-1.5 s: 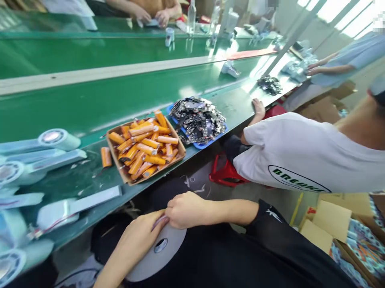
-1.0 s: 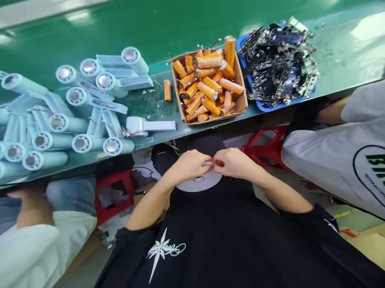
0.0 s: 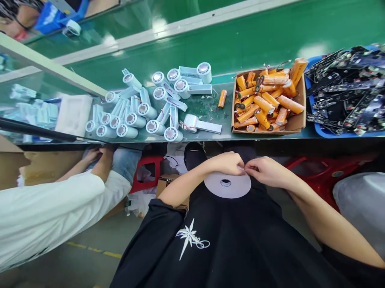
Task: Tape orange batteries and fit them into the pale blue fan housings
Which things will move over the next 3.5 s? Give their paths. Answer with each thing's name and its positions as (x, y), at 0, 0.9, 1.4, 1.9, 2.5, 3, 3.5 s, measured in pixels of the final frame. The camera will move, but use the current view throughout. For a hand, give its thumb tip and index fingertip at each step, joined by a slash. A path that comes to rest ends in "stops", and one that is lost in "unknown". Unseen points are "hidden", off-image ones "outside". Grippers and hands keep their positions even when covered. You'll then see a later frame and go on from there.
white tape roll: (227, 182) (223, 185) (230, 189) (226, 188) (223, 186) (204, 186) (211, 184)
orange battery: (222, 98) (222, 98) (222, 98) (222, 98) (222, 98) (222, 98) (209, 103)
left hand: (247, 174)/(243, 176) (236, 172)/(235, 175) (241, 177)/(241, 176) (237, 178)/(236, 179) (233, 176)/(234, 178) (194, 183)/(197, 174) (208, 180)/(213, 169)
right hand: (249, 170)/(249, 177) (240, 171)/(239, 175) (240, 175)/(243, 179) unknown

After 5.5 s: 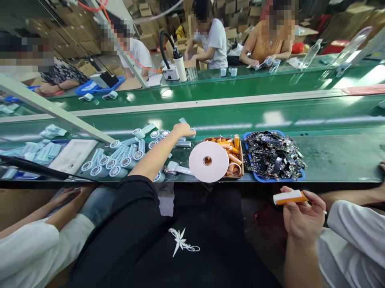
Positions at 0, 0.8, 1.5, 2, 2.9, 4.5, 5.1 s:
white tape roll: (208, 161) (208, 161) (208, 161) (205, 162) (190, 162) (211, 172) (212, 159)
orange battery: (290, 198) (217, 130) (238, 124) (253, 119) stops
orange battery: hidden hidden hidden hidden (226, 150) hidden (262, 168)
pale blue fan housing: hidden (214, 134) (223, 125) (248, 124) stops
pale blue fan housing: (142, 132) (142, 132) (142, 132) (142, 132) (142, 132) (142, 132) (161, 133)
right hand: (285, 200)/(304, 194) (207, 124)/(209, 124) (211, 127)/(211, 125) (226, 177)/(229, 171) (232, 154)/(234, 151) unknown

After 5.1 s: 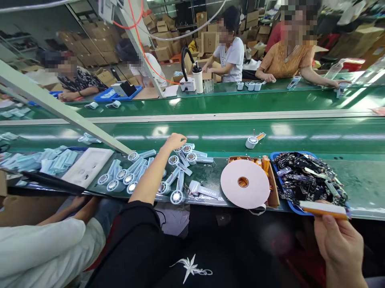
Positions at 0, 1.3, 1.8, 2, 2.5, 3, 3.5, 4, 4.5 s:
white tape roll: (244, 183) (244, 183) (244, 183) (244, 183) (245, 183) (214, 166) (226, 175) (228, 179) (231, 184)
orange battery: (325, 210) (233, 135) (242, 139) (246, 140) (259, 146) stops
orange battery: hidden hidden hidden hidden hidden hidden (267, 173) (281, 187) (269, 190)
pale blue fan housing: (182, 146) (230, 141) (228, 141) (228, 142) (251, 143) stops
left hand: (189, 140)/(190, 141) (229, 139)/(228, 138) (231, 136)/(231, 137) (237, 146)/(239, 144) (237, 208)/(250, 189) (218, 186)/(216, 170) (222, 198)/(227, 180) (223, 200)/(230, 183) (222, 199)/(233, 188)
right hand: (324, 211)/(323, 206) (234, 140)/(232, 136) (229, 144)/(229, 143) (239, 144)/(238, 141) (276, 204)/(275, 200) unknown

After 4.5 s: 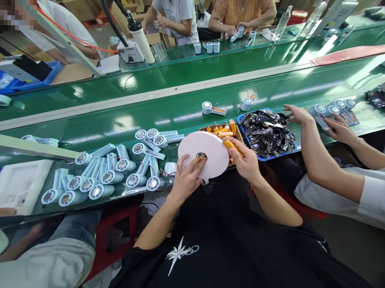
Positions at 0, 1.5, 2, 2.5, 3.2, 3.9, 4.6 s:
white tape roll: (203, 155) (219, 159) (219, 159) (219, 159) (219, 159) (220, 158) (185, 145)
orange battery: (233, 149) (278, 148) (232, 123) (193, 102) (201, 108) (208, 115) (208, 115)
pale blue fan housing: (158, 134) (163, 136) (168, 130) (189, 120) (191, 119) (199, 113) (199, 113)
left hand: (197, 172)/(204, 159) (165, 134)/(164, 133) (169, 134)/(168, 133) (193, 121)/(190, 121) (197, 113)/(195, 111) (209, 178)/(217, 161) (190, 164)/(188, 148)
right hand: (231, 149)/(228, 137) (280, 148)/(296, 147) unknown

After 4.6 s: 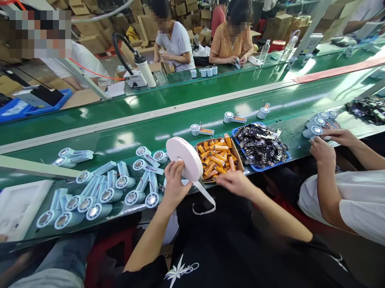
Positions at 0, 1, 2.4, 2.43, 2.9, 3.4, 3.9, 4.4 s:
white tape roll: (183, 159) (205, 156) (205, 158) (205, 158) (205, 158) (205, 158) (205, 158) (210, 157)
orange battery: hidden (228, 149) (226, 116) (220, 115) (198, 127) (201, 130) (205, 128) (209, 125)
pale blue fan housing: (161, 157) (161, 157) hidden hidden (196, 132) (200, 133) (199, 132) (202, 127)
left hand: (188, 177)/(186, 162) (204, 179)/(207, 163) unknown
right hand: (217, 180)/(215, 182) (227, 153)/(231, 143) (226, 123)/(234, 109) (221, 121)/(227, 110) (201, 131)/(199, 127) (205, 132)/(204, 131) (203, 134)/(203, 134) (244, 152)/(239, 150)

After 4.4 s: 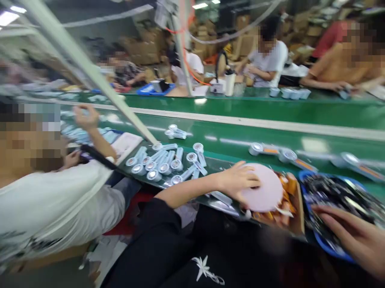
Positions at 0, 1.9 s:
white tape roll: (260, 186) (225, 183)
left hand: (251, 199)/(265, 187) (231, 211)/(224, 183)
right hand: (320, 211)/(309, 203) (296, 201)/(290, 196)

